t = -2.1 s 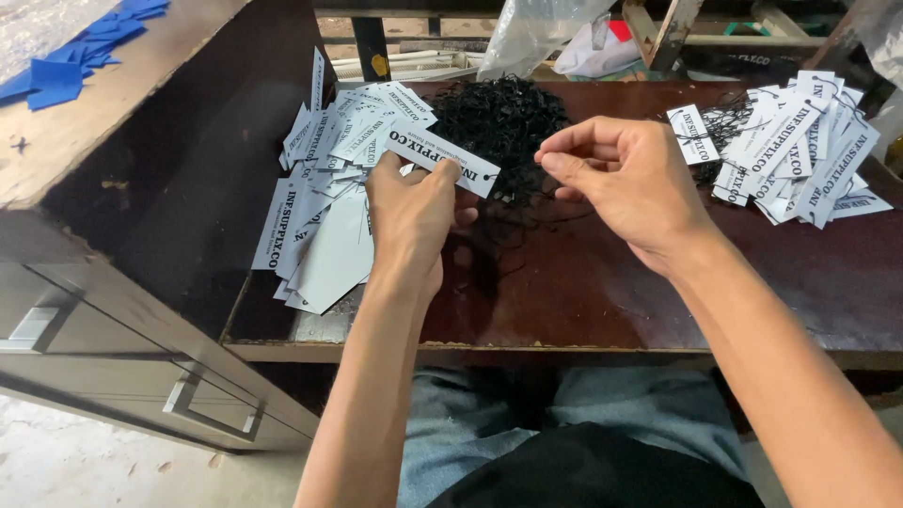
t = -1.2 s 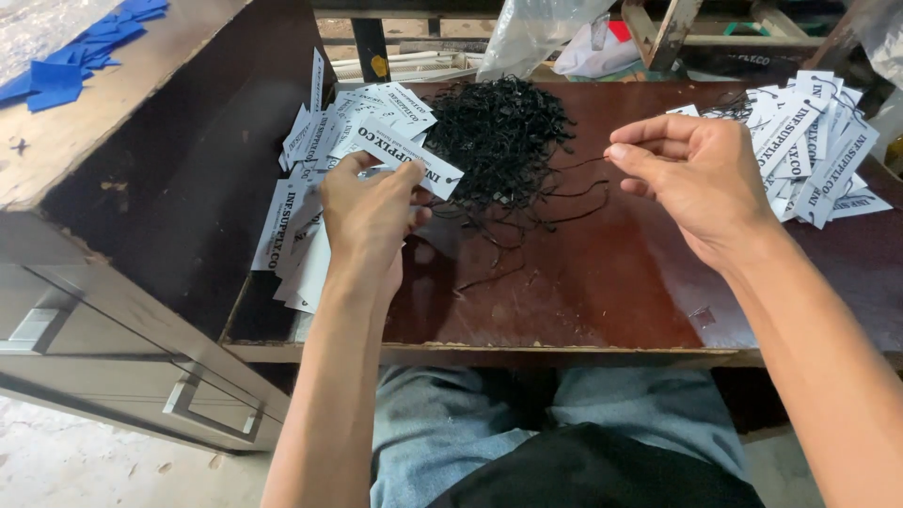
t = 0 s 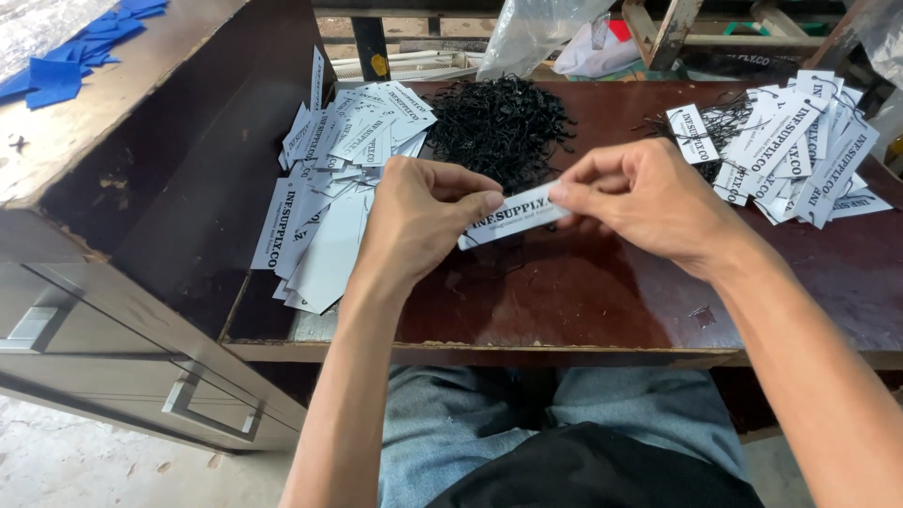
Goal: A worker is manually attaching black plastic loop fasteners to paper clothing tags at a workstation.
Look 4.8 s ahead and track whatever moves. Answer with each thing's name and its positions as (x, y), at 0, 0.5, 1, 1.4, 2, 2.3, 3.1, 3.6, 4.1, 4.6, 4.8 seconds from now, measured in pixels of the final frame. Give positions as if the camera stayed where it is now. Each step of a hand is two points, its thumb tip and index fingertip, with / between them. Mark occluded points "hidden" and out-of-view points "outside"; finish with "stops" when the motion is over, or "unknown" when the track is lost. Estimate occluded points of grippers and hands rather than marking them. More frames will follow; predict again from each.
white printed paper tag: (514, 214) (599, 150) (815, 105) (793, 122) stops
black plastic loop fastener: hidden hidden hidden hidden hidden (487, 208) (495, 179) (498, 172) (543, 186) (536, 191) (532, 193)
left hand: (505, 197)/(504, 194) (471, 168)/(476, 167) (469, 181)/(476, 188) (467, 180)/(474, 185) (459, 193)/(470, 191) (459, 192)/(470, 190) (482, 178)/(492, 191) (492, 149)/(515, 182) (548, 232)/(544, 214) (471, 204)/(471, 200) (465, 199)/(469, 193)
right hand: (552, 201)/(547, 208) (648, 187)/(637, 182) (835, 140)/(841, 135) (818, 153)/(815, 156) (530, 198)/(523, 191) (504, 201)/(497, 193) (508, 182)/(502, 170) (480, 181)/(494, 167) (544, 145)/(557, 129) (599, 162)/(602, 157) (603, 174)/(597, 165)

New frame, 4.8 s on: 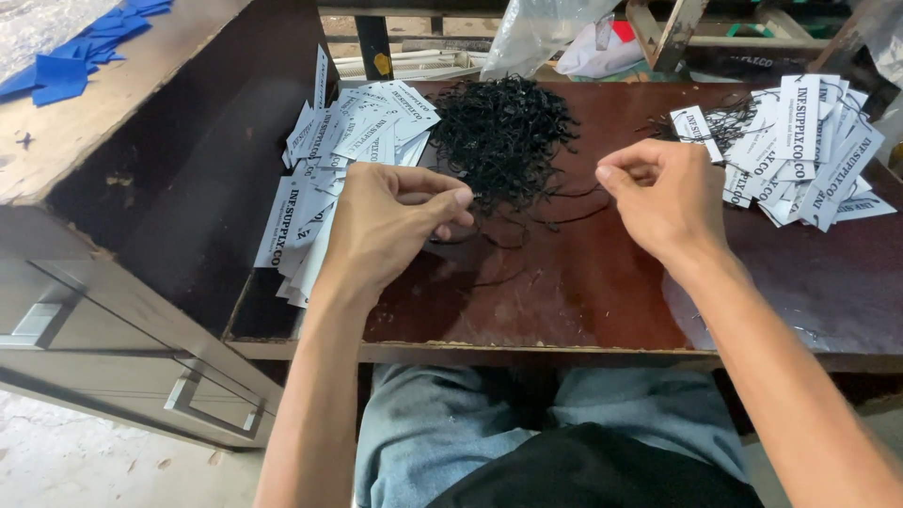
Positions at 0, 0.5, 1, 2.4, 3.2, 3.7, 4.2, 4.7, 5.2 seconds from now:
white printed paper tag: hidden hidden hidden hidden (421, 148) (497, 222) (507, 227) stops
black plastic loop fastener: (536, 192) (514, 191) (510, 192) (546, 193) (517, 174) stops
left hand: (470, 198)/(473, 192) (506, 184)/(512, 191) (505, 182)/(501, 193) (322, 204)/(320, 173) (416, 165)/(424, 148) (487, 180)/(490, 159) (509, 180)/(509, 159) (506, 183)/(503, 162) (502, 183)/(498, 166)
right hand: (607, 174)/(601, 164) (506, 211)/(490, 183) (496, 199)/(492, 186) (553, 192)/(550, 184) (519, 179)/(522, 161) (521, 179)/(523, 169) (522, 175)/(510, 169) (516, 176)/(502, 175) (523, 177)/(504, 176)

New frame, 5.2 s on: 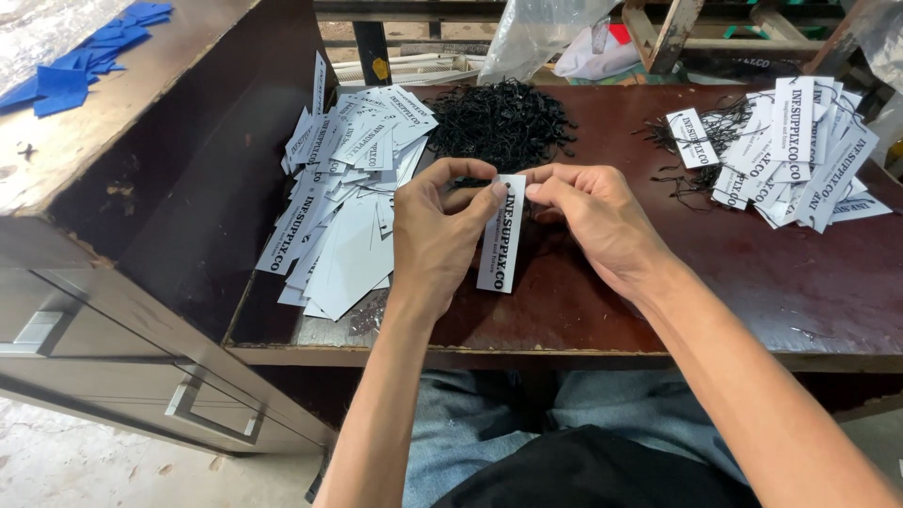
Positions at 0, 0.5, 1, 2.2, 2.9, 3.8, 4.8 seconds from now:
white printed paper tag: (502, 233) (511, 233) (515, 233) (438, 210) (448, 181) (641, 96) (821, 139)
black plastic loop fastener: (514, 186) (509, 187) (509, 174) (506, 152) (493, 174) hidden hidden
left hand: (499, 189)/(495, 173) (498, 192)/(508, 174) (496, 202)/(511, 176) (411, 181)/(421, 169) (410, 171)/(408, 156) (460, 167)/(462, 175) (470, 176)/(472, 207)
right hand: (521, 183)/(501, 182) (507, 196)/(502, 187) (506, 181)/(504, 175) (594, 143)/(602, 138) (567, 197)/(558, 183) (664, 157)/(664, 152) (723, 148)/(722, 160)

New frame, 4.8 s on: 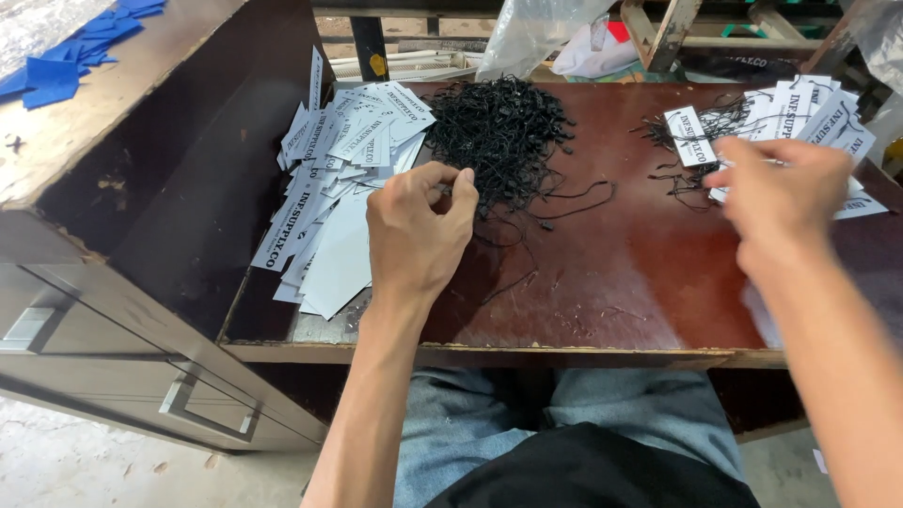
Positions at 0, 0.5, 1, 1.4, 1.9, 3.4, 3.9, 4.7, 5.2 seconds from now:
white printed paper tag: hidden hidden hidden hidden hidden (401, 117) (370, 95) (395, 105) (449, 126)
left hand: (467, 171)/(469, 203) (415, 169)/(420, 161) (386, 172)/(388, 164) (382, 178)/(378, 149) (381, 170)/(385, 158) (391, 147)/(381, 115) (377, 124)/(396, 117) (395, 169)/(395, 111) (429, 184)/(436, 115)
right hand: (721, 145)/(720, 157) (532, 180)/(541, 186) (548, 174)/(548, 180) (547, 174)/(546, 180) (546, 176)/(546, 179) (497, 193)/(506, 184) (397, 239)/(387, 228) (470, 169)/(479, 149) (475, 151)/(497, 117)

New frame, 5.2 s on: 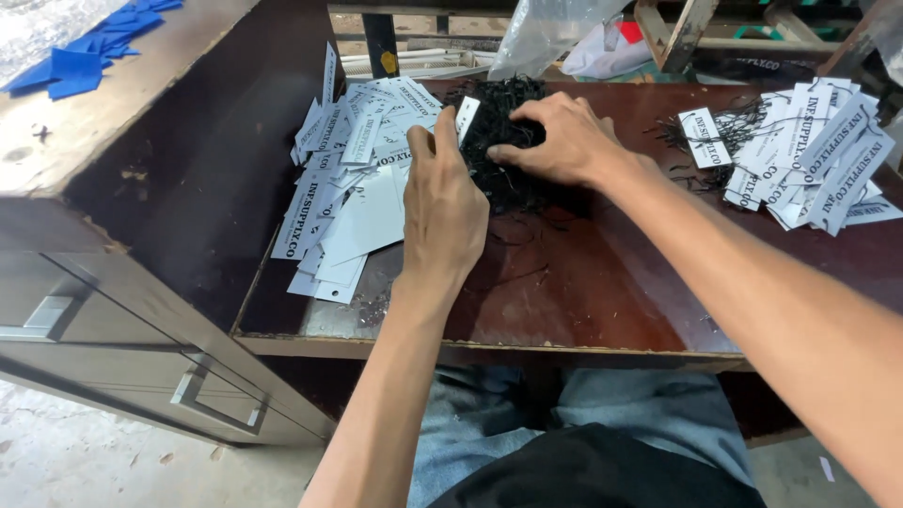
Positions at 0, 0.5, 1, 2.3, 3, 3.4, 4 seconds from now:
pile of black loop fasteners: (505, 144) (524, 165) (512, 158) (524, 149) (534, 158) (522, 148) (533, 140)
left hand: (442, 182)/(450, 113) (467, 154)/(451, 121) (468, 155)/(454, 128) (472, 156)/(457, 120) (462, 160)/(449, 123) (463, 159)/(453, 124) (462, 147)/(463, 129)
right hand: (488, 150)/(510, 116) (523, 164)/(537, 143) (539, 136)/(531, 122) (506, 185)/(539, 91) (477, 157)/(495, 87) (503, 119)/(510, 112) (556, 168)/(564, 167)

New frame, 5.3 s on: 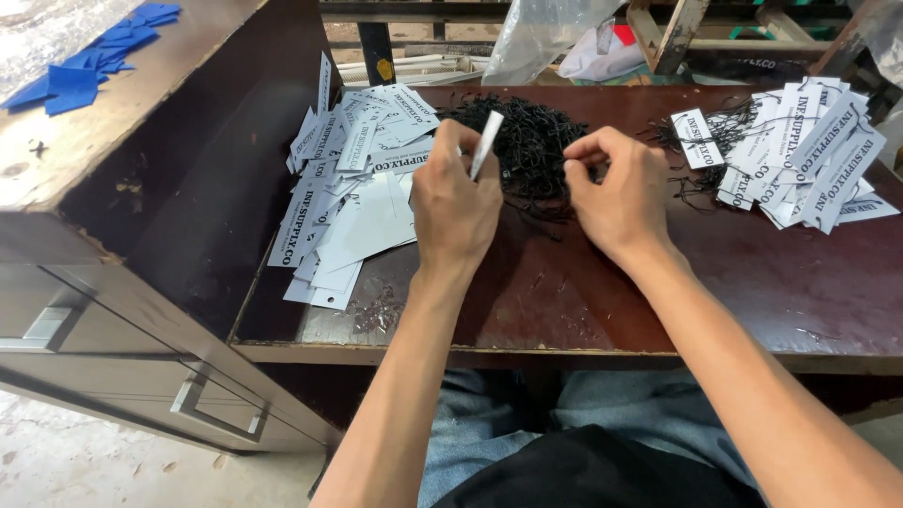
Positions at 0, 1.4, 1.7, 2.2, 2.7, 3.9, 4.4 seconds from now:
white printed paper tag: (484, 147) (488, 158) (473, 153) (449, 146) (475, 122) (485, 145) (492, 141)
black plastic loop fastener: hidden (582, 100) (576, 106) (596, 121) (522, 165) (510, 170) (528, 170)
left hand: (481, 154)/(483, 150) (501, 160)/(496, 172) (484, 151)/(481, 168) (455, 138)/(455, 154) (499, 106)/(495, 105) (501, 164)/(513, 170) (512, 116)/(472, 129)
right hand: (565, 162)/(565, 159) (592, 85)/(597, 84) (580, 96)/(583, 103) (587, 121)/(591, 126) (521, 164)/(520, 171) (503, 169)/(504, 154) (529, 168)/(528, 161)

